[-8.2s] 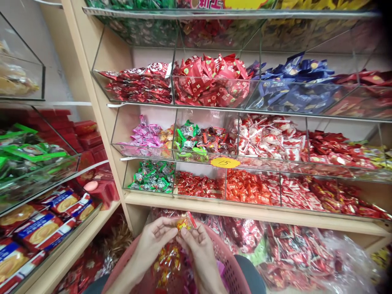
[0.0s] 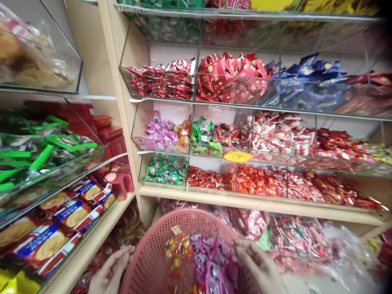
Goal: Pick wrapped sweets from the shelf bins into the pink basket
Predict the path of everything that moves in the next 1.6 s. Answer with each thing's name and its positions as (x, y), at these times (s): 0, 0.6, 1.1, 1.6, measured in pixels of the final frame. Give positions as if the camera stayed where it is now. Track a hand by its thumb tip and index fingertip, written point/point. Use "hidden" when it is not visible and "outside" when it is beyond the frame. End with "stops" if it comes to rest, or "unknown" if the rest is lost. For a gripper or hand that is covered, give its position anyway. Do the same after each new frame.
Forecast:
pink plastic basket: (186, 270) outside outside outside
bunch of gold wrapped sweets: (178, 247) (178, 247) (187, 252) (183, 258)
left hand: (129, 256)/(130, 250) (147, 256)/(146, 236) (192, 272)/(193, 241) (183, 280)/(185, 250)
right hand: (239, 250)/(234, 245) outside outside outside

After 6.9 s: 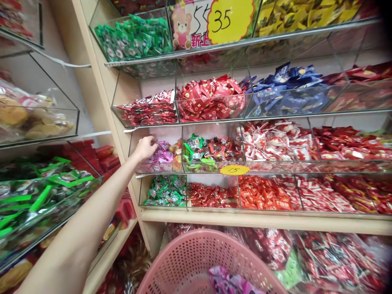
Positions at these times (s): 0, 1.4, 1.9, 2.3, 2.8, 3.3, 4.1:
purple wrapped sweet: hidden (195, 189) (225, 246) (244, 259) hidden hidden hidden
purple wrapped sweet: hidden (181, 180) (207, 222) (206, 243) (215, 253) (224, 254) (230, 264)
left hand: (159, 145)/(160, 143) (179, 194)/(190, 189) (201, 247)/(215, 243) (206, 248)/(217, 244) (213, 244)/(215, 244) (217, 252)/(219, 253) (220, 254)/(219, 261)

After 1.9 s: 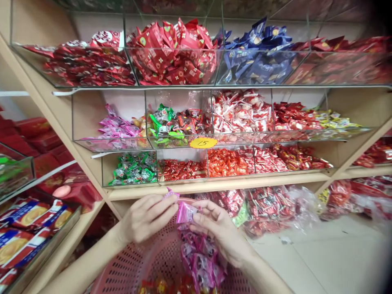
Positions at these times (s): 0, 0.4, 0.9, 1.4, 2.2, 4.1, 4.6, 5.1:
pink plastic basket: (168, 263) (168, 263) (168, 263) (168, 263) (168, 263) hidden hidden (167, 249)
purple wrapped sweet: (186, 213) (205, 218) hidden hidden hidden hidden hidden hidden
purple wrapped sweet: (171, 195) (172, 213) (181, 219) (188, 219) (192, 225) hidden hidden hidden
left hand: (163, 218)/(178, 211) (171, 217)/(181, 212) (180, 212)/(182, 212) (180, 219)/(183, 218) (185, 219)/(184, 225) (103, 117)/(109, 111) (116, 106)/(115, 110) (117, 154)/(130, 151)
right hand: (196, 215)/(193, 207) (211, 224)/(214, 220) (206, 221)/(201, 221) (196, 209)/(187, 223) (197, 218)/(203, 222) unknown

